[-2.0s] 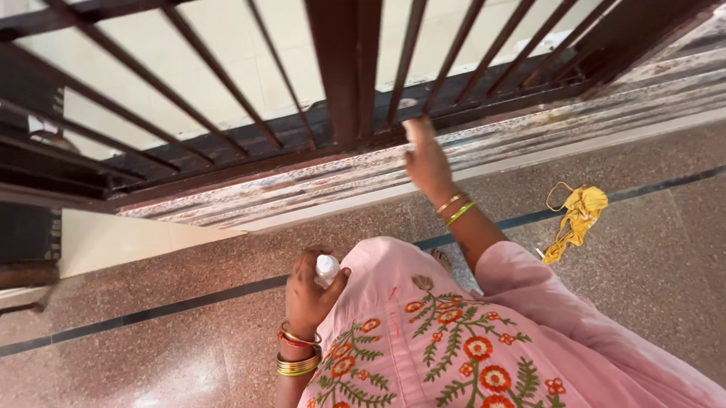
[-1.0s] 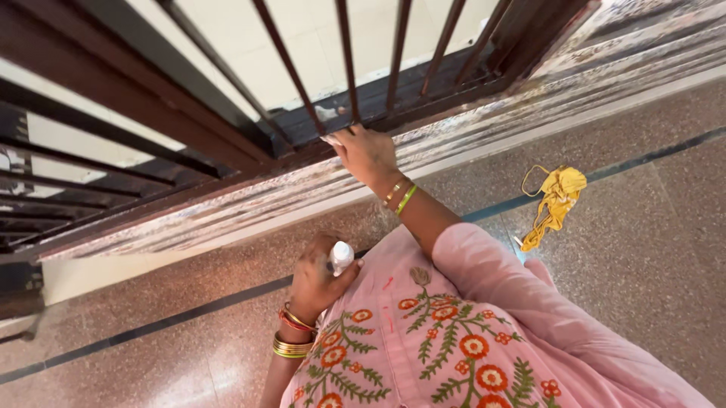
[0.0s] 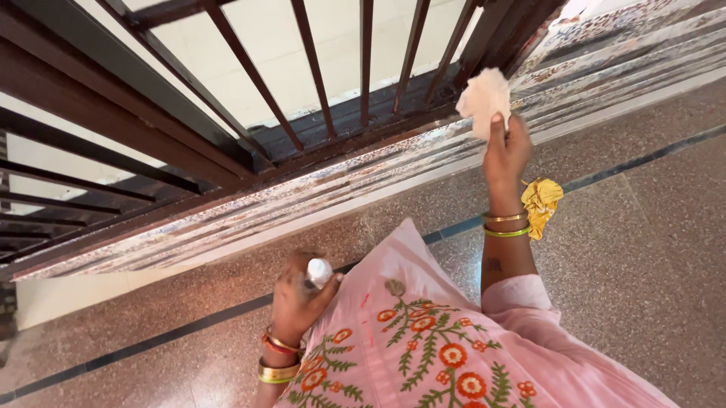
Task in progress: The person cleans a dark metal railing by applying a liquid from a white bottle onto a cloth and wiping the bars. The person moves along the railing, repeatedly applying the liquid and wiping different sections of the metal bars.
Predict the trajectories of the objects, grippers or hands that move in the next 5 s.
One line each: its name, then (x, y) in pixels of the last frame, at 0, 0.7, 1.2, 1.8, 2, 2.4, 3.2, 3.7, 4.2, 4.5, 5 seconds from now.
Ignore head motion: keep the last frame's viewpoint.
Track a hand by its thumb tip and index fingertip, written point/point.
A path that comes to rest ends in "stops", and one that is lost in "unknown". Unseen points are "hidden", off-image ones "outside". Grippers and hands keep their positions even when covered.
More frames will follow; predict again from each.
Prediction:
small white spray bottle: (319, 273) (326, 273) (333, 271) (330, 272) (323, 275) (315, 278) (311, 284) (315, 280) (351, 260) (341, 189) (367, 50)
off-white cloth: (484, 100) (473, 75) (490, 83) (465, 110) (403, 122) (399, 127) (413, 106) (354, 123) (478, 87) (471, 77) (416, 92)
left hand: (339, 276)/(321, 262) (346, 273)/(328, 260) (355, 272)/(338, 257) (350, 272)/(334, 258) (344, 273)/(326, 259) (335, 277)/(317, 265) (331, 282)/(314, 267) (336, 279)/(320, 263) (368, 263)/(352, 245) (365, 186)/(343, 172) (392, 55)/(359, 34)
right hand: (498, 117)/(499, 114) (453, 131)/(468, 81) (466, 104)/(473, 72) (441, 120)/(438, 112) (399, 141)/(393, 139) (405, 139)/(399, 133) (383, 152)/(395, 119) (340, 177)/(341, 131) (431, 132)/(445, 92) (445, 118)/(454, 70) (377, 145)/(377, 104)

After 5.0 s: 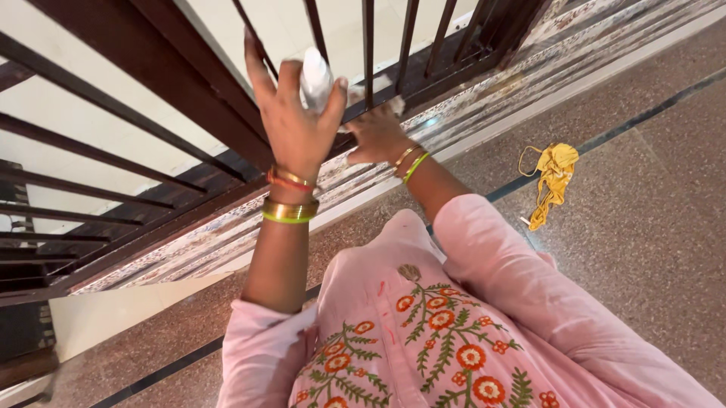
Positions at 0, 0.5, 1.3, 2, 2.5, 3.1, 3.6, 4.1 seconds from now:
small white spray bottle: (314, 79) (313, 71) (266, 102) (265, 106) (251, 112) (248, 115) (259, 107) (253, 116)
off-white cloth: (382, 102) (369, 125) (505, 112) (516, 30) (508, 39) (475, 36) (499, 50) (497, 52)
left hand: (341, 80)/(303, 64) (337, 76)/(303, 60) (299, 85)/(259, 86) (300, 86)/(257, 85) (285, 96)/(236, 92) (280, 101)/(233, 97) (292, 88)/(244, 86) (285, 105)/(229, 98)
right hand: (352, 162)/(345, 119) (362, 166)/(356, 121) (509, 108)/(508, 96) (502, 44)/(512, 9) (474, 73)/(486, 25) (464, 54)/(467, 14) (475, 89)/(486, 42) (476, 78)/(483, 32)

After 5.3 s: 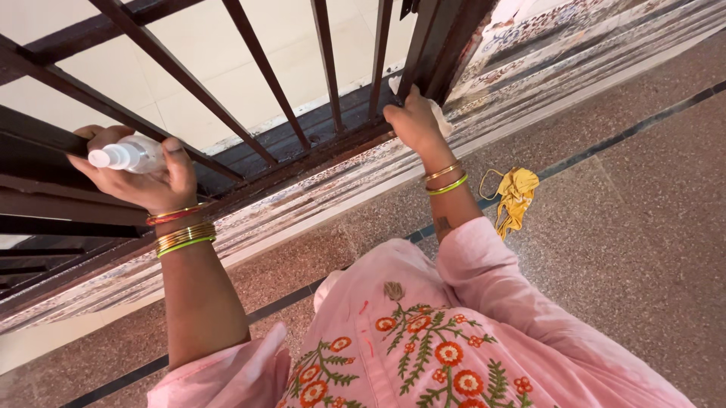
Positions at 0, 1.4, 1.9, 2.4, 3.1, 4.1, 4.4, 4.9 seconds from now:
small white spray bottle: (129, 155) (142, 142) (135, 144) (117, 145) (118, 174) (232, 179) (285, 176) (307, 171)
off-white cloth: (427, 107) hidden hidden hidden (428, 102) (415, 127) (390, 147) (392, 156)
left hand: (170, 140)/(127, 134) (172, 127)/(138, 117) (170, 130)/(133, 120) (155, 129)/(114, 122) (161, 158)/(95, 159) (254, 163)/(208, 151) (307, 164)/(263, 154) (330, 161)/(285, 147)

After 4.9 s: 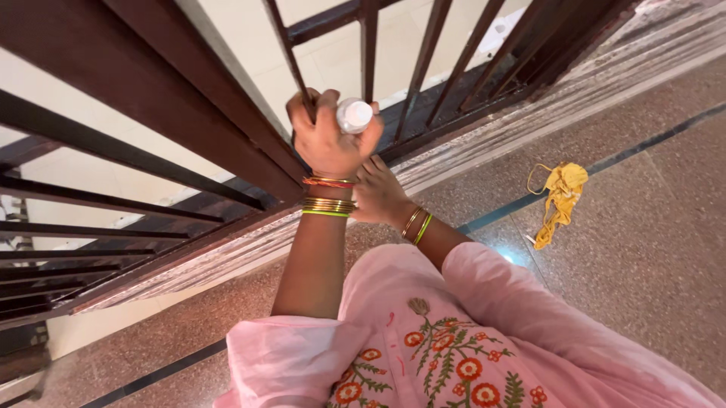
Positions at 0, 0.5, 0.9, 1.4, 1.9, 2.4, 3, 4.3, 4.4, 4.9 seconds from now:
small white spray bottle: (354, 116) (323, 131) (319, 141) (357, 115) (361, 102) (354, 108) (359, 102) (342, 136) (325, 139) (287, 163)
off-white cloth: (424, 117) (425, 127) (465, 125) (442, 131) (458, 108) (474, 85) (437, 90) (517, 129) (536, 115) (479, 107)
left hand: (375, 106)/(335, 93) (348, 120)/(306, 111) (340, 129)/(302, 119) (376, 108)/(341, 95) (380, 97)/(344, 85) (374, 97)/(338, 87) (380, 94)/(343, 82) (362, 122)/(323, 114) (347, 126)/(308, 118) (310, 146)/(267, 141)
right hand: (349, 207)/(340, 171) (403, 164)/(418, 141) (435, 148)/(456, 118) (393, 176)/(413, 140) (363, 188)/(370, 165) (451, 94)/(467, 71) (400, 111)/(421, 82) (531, 134)/(517, 111) (549, 119)/(546, 97) (478, 123)/(475, 110)

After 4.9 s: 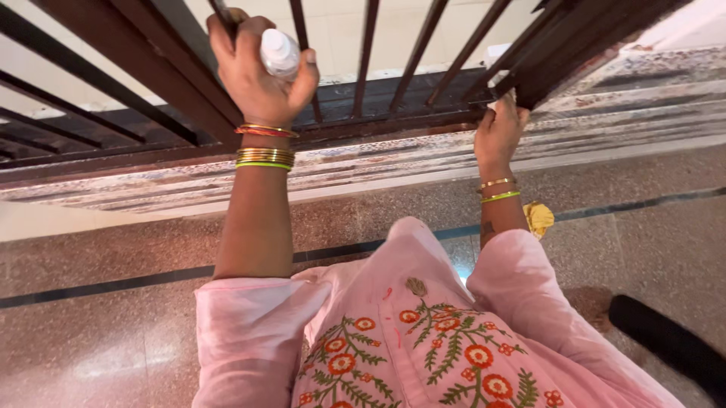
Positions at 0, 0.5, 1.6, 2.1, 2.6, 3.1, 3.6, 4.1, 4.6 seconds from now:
small white spray bottle: (279, 54) (279, 44) (406, 15) (406, 24) (398, 2) (330, 137) (274, 189) (247, 202) (213, 222)
off-white cloth: (499, 93) (485, 113) hidden (466, 3) (414, 30) (365, 54) (367, 60) outside hidden
left hand: (309, 46)/(266, 20) (306, 40)/(266, 15) (399, 32)/outside (410, 36)/outside (407, 15)/outside (345, 147)/(329, 120) (289, 199)/(275, 180) (266, 214)/(250, 191) (232, 228)/(212, 210)
right hand: (492, 110)/(494, 95) (469, 131)/(484, 110) (330, 123)/(338, 108) (463, 15)/(492, 4) unknown

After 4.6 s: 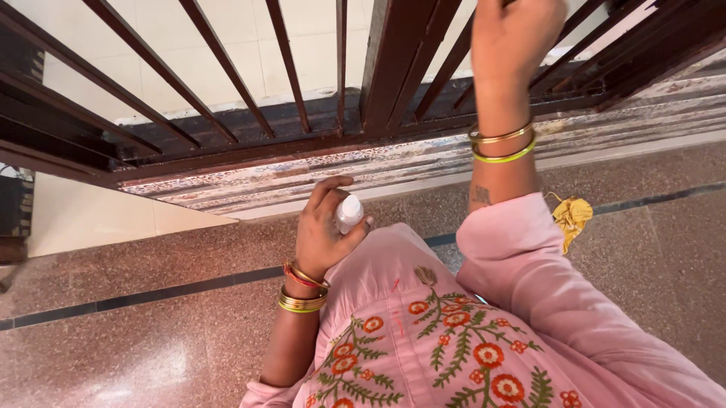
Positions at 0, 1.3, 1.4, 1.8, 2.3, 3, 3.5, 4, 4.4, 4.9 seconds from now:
small white spray bottle: (349, 214) (326, 227) (320, 227) (323, 229) (320, 230) (260, 250) (273, 256) (273, 283) (222, 291) (110, 295)
off-white cloth: hidden (401, 112) (392, 122) (390, 111) (390, 125) (352, 137) (402, 143) (408, 144) (370, 156) (296, 164)
left hand: (367, 219)/(348, 203) (346, 233)/(333, 212) (340, 231)/(326, 212) (340, 234)/(326, 216) (336, 236)/(322, 217) (280, 251)/(265, 232) (290, 259)/(274, 239) (293, 284)/(271, 265) (243, 288)/(219, 273) (133, 294)/(107, 280)
right hand: outside/(505, 9) (391, 124)/(395, 114) (385, 148)/(394, 129) (366, 146)/(379, 106) (380, 147)/(389, 121) (337, 150)/(347, 143) (393, 153)/(396, 150) (398, 151)/(404, 146) (357, 167)/(363, 163) (281, 170)/(290, 165)

